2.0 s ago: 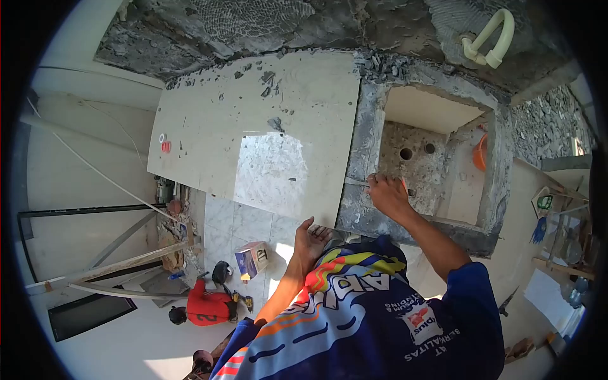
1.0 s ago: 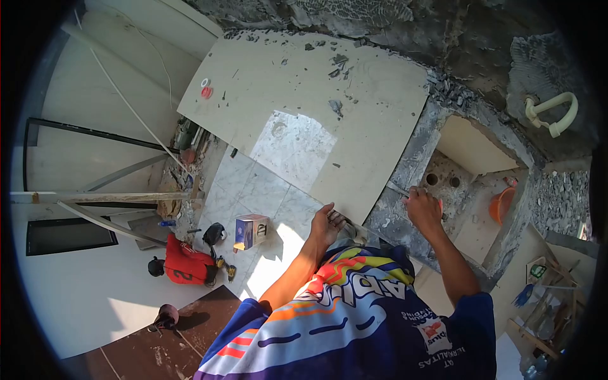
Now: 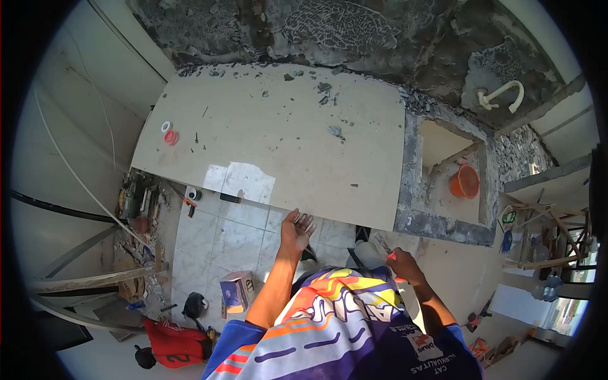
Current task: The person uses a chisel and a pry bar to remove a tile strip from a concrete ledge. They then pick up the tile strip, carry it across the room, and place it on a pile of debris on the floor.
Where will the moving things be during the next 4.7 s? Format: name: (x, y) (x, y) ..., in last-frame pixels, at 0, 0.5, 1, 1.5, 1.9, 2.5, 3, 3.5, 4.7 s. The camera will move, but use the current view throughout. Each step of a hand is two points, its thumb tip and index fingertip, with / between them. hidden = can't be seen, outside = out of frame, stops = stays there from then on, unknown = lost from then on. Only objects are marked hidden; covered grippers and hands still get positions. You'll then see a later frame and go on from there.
chisel with orange grip and hand guard: (390, 256) (384, 253) (389, 253) (323, 226) (297, 194) (274, 138) (364, 86) (365, 98) (350, 169)
left hand: (296, 209)/(302, 211) (287, 203)/(299, 211) (282, 204)/(295, 210) (266, 222)/(274, 220) (270, 184)/(284, 188) (276, 114)/(255, 104) (272, 95)/(264, 84) (243, 133)/(238, 129) (273, 129)/(271, 127)
right hand: (385, 259)/(393, 257) (377, 255)/(384, 259) (384, 254)/(390, 256) (314, 234)/(321, 225) (291, 201)/(294, 188) (280, 155)/(291, 177) (353, 97)/(353, 110) (357, 108)/(354, 120) (344, 185)/(347, 200)

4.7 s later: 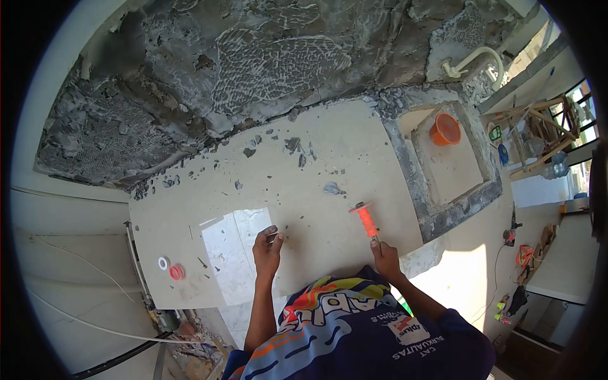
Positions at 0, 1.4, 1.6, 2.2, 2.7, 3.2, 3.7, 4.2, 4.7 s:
chisel with orange grip and hand guard: (368, 223) (214, 121) (222, 124) (225, 119) (221, 159) (220, 285) (248, 310) (230, 315) (183, 247)
left hand: (281, 235)/(274, 229) (217, 122)/(209, 112) (223, 126)/(219, 117) (219, 127)/(222, 112) (222, 158)/(212, 153) (198, 300)/(196, 293) (229, 325)/(225, 321) (212, 327)/(205, 324) (166, 253)/(161, 250)
right hand: (372, 243)/(379, 252) (324, 226)/(327, 225) (322, 224)/(325, 223) (308, 223)/(312, 221) (317, 228)/(320, 227) (236, 157)/(246, 137) (200, 186)/(202, 167) (210, 168)/(219, 148) (263, 233)/(265, 224)

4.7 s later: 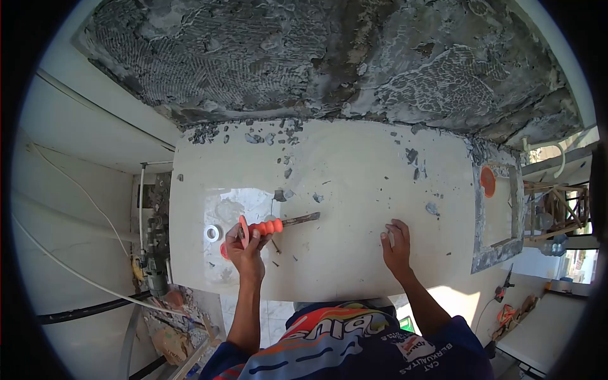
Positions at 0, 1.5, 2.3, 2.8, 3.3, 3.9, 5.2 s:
chisel with orange grip and hand guard: (275, 226) (286, 255) stops
left hand: (256, 230)/(244, 223) (334, 317)/(330, 303) (339, 304)/(359, 299) (341, 304)/(360, 304) (330, 293)/(347, 308) (314, 296)/(333, 311) (246, 324)/(253, 314)
right hand: (385, 234)/(388, 226) (352, 328)/(349, 327) (268, 352)/(261, 344) (261, 352)/(256, 348) (262, 353)/(258, 347) (247, 357)/(243, 350) (239, 363)/(235, 358)

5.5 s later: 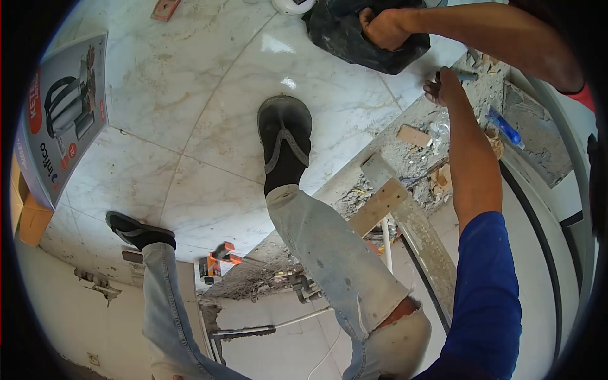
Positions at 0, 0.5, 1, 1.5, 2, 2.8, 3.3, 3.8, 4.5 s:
blue-handled pry bar: (458, 75) (481, 138) hidden hidden hidden hidden hidden hidden hidden
right hand: (440, 70)/(435, 76) (498, 159)/(496, 152) unknown

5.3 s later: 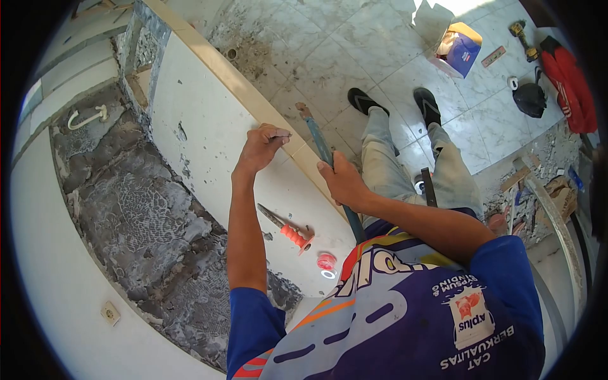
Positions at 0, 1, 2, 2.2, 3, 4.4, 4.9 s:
blue-handled pry bar: (331, 166) (338, 137) outside outside (161, 4) stops
left hand: (284, 140)/(288, 135) (274, 139)/(273, 136) (164, 43)/(166, 44) (161, 35)/(165, 38) (167, 35)/(168, 39) (165, 33)/(167, 36) (174, 31)/(162, 36)
right hand: (320, 163)/(332, 170) (325, 126)/(334, 136) outside outside (158, 6)/(163, 3) (158, 9)/(165, 3) (153, 10)/(169, 3)

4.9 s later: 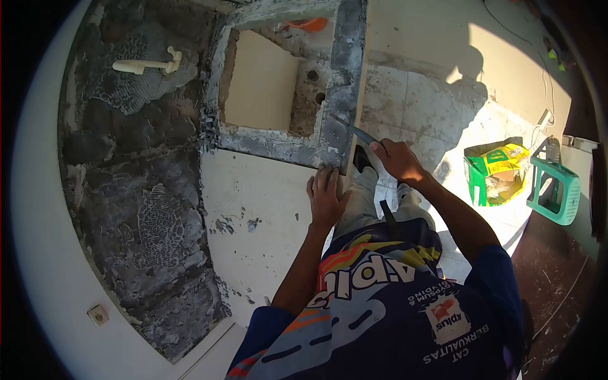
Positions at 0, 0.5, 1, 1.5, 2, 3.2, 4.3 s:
chisel with orange grip and hand guard: (268, 304) (268, 304) (268, 304) (268, 304) (268, 304) hidden (270, 291)
blue-handled pry bar: (380, 146) (378, 165) (380, 161) (383, 164) (379, 174) (402, 178) (319, 116)
left hand: (349, 193)/(337, 171) (345, 191)/(336, 169) (345, 192)/(337, 170) (344, 193)/(337, 170) (348, 198)/(332, 174) (344, 193)/(335, 172) (252, 286)/(255, 282)
right hand: (372, 148)/(385, 161) (370, 161)/(383, 166) (373, 160)/(388, 164) (377, 166)/(391, 169) (369, 177)/(383, 177) (395, 183)/(406, 175) (321, 128)/(331, 121)

